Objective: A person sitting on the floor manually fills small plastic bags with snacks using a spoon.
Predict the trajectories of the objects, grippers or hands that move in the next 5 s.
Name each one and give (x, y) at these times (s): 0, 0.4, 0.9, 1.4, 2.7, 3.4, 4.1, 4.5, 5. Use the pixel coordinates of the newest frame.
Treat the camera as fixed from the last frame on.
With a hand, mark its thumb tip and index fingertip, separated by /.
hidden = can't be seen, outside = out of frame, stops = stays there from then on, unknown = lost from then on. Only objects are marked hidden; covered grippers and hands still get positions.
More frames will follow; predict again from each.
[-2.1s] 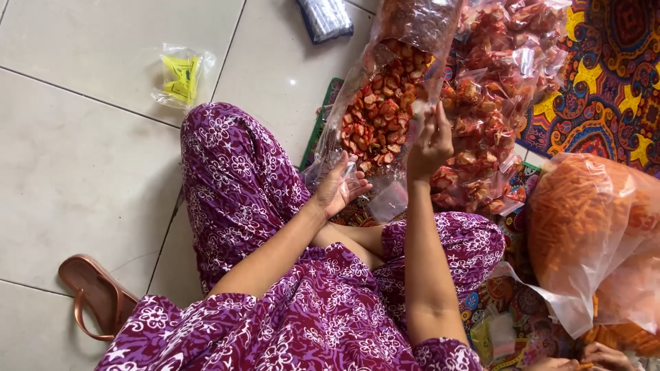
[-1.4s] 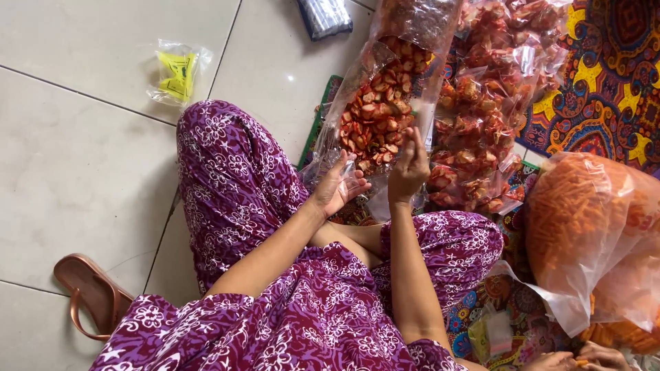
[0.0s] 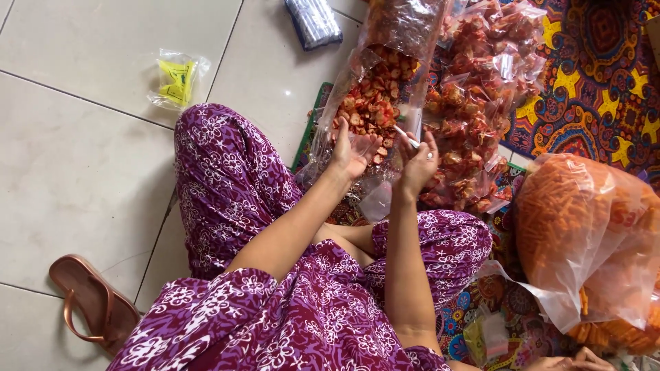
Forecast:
metal spoon: (400, 132) (417, 142) (400, 143) (409, 132) (382, 125) (407, 136) (381, 133) hidden hidden
small clear plastic bag: (360, 146) (365, 140) (373, 140) (357, 147) (355, 148) (370, 134) (372, 132) (366, 128) (377, 133)
left hand: (341, 118)/(362, 132) (337, 115)/(361, 131) (347, 116)/(358, 122) (339, 129)/(338, 133) (337, 124)/(351, 140) (341, 102)/(357, 119) (348, 105)/(365, 116) (358, 109)/(360, 112) (374, 123)/(367, 117)
right hand: (423, 144)/(430, 136) (456, 154)/(460, 139) (431, 136)/(434, 122) (433, 152)/(437, 136) (403, 135)/(401, 126) (447, 142)/(441, 132) (401, 154)/(392, 141) (397, 173)/(397, 157) (375, 151)/(387, 145)

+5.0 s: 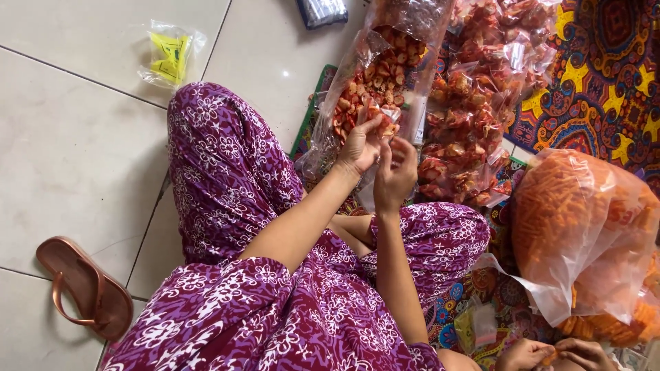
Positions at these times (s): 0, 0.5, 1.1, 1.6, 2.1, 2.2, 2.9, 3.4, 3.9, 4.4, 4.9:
small clear plastic bag: (384, 124) (374, 121) (382, 122) (386, 138) (382, 155) (383, 152) (379, 162) (378, 148) (375, 163) stops
left hand: (382, 114)/(374, 106) (371, 114)/(374, 117) (362, 125)/(356, 109) (393, 139)/(392, 136) (394, 139)/(386, 128) (391, 134)/(386, 131) (394, 140)/(392, 142) (398, 149)/(391, 139) (381, 143)/(381, 145) stops
right hand: (382, 143)/(394, 138) (380, 127)/(385, 127) (399, 129)/(399, 133) (398, 136)/(395, 138) (370, 160)/(380, 149) (378, 158)/(384, 148) (382, 155)/(382, 146) (387, 148)/(389, 145) (392, 153)/(388, 146) (389, 157)/(389, 153) (389, 156)/(389, 154)

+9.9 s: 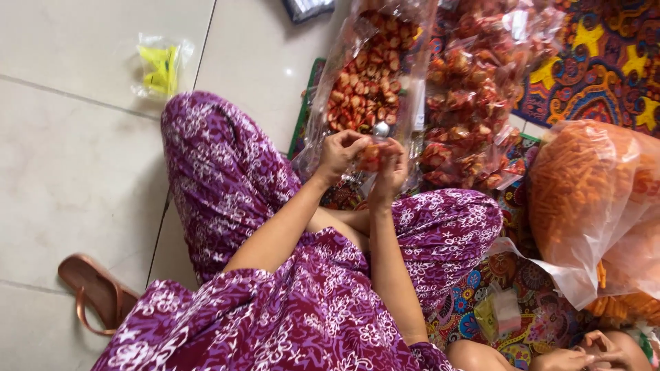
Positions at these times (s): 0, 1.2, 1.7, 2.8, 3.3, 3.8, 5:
small clear plastic bag: (372, 156) (368, 170) (531, 159) hidden hidden hidden hidden
small clear plastic bag: hidden hidden hidden (393, 178) (448, 163) (372, 157) (356, 158)
left hand: (371, 141)/(370, 138) (368, 150)/(369, 154) (355, 136)/(359, 129) (350, 139)/(356, 133) (369, 141)/(366, 130) (367, 146)/(364, 119) (366, 148)/(356, 129)
right hand: (396, 147)/(389, 140) (376, 168)/(373, 163) (538, 153)/(544, 144) (403, 179)/(404, 181) (452, 166)/(476, 156) (378, 161)/(389, 144) (358, 158)/(377, 133)

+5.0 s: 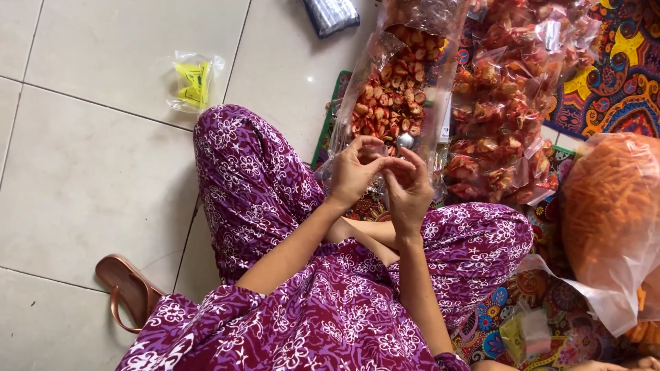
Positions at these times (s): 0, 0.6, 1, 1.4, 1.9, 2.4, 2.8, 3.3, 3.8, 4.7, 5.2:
metal spoon: (404, 142) (404, 142) (404, 142) (404, 142) (404, 142) (404, 142) (404, 142) (404, 142) (404, 142) (423, 128) (399, 108)
small clear plastic bag: (382, 170) (393, 175) (394, 170) (397, 155) (382, 159) (382, 157) (379, 162) (377, 176) (364, 169) stops
left hand: (392, 160)/(382, 141) (396, 166)/(386, 161) (389, 169)/(384, 165) (392, 163)/(394, 172) (372, 139)/(388, 134) (388, 144)/(381, 135) (387, 152)/(373, 142) (387, 156)/(374, 152) (373, 152)/(363, 142) (362, 140)/(368, 144) (369, 141)/(370, 144)
right hand: (383, 170)/(404, 146) (393, 172)/(420, 145) (403, 166)/(398, 166) (410, 165)/(408, 151) (384, 179)/(384, 171) (386, 179)/(388, 161) (375, 181)/(372, 171) (371, 186)/(363, 174) (406, 178)/(399, 166) (426, 133)/(419, 130) (422, 117)/(423, 107)

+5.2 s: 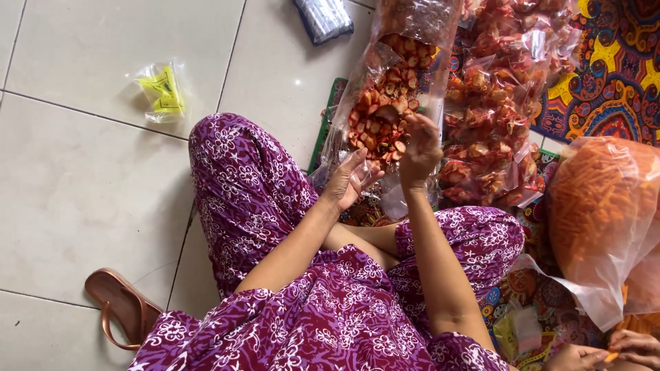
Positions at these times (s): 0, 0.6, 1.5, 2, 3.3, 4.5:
metal spoon: (395, 115) (403, 105) (413, 91) (426, 107) (407, 131) (420, 137)
small clear plastic bag: (364, 173) (361, 173) (359, 172) (362, 172) (367, 167) (392, 132)
left hand: (366, 148)/(366, 150) (364, 152)/(365, 147) (359, 148)/(364, 147) (361, 147)/(364, 147) (361, 143)/(365, 149) (378, 101)/(386, 115)
right hand: (418, 124)/(419, 115) (412, 64)/(416, 46) (410, 104)/(408, 89) (434, 128)/(436, 114) (419, 141)/(424, 133) (436, 143)/(434, 126)

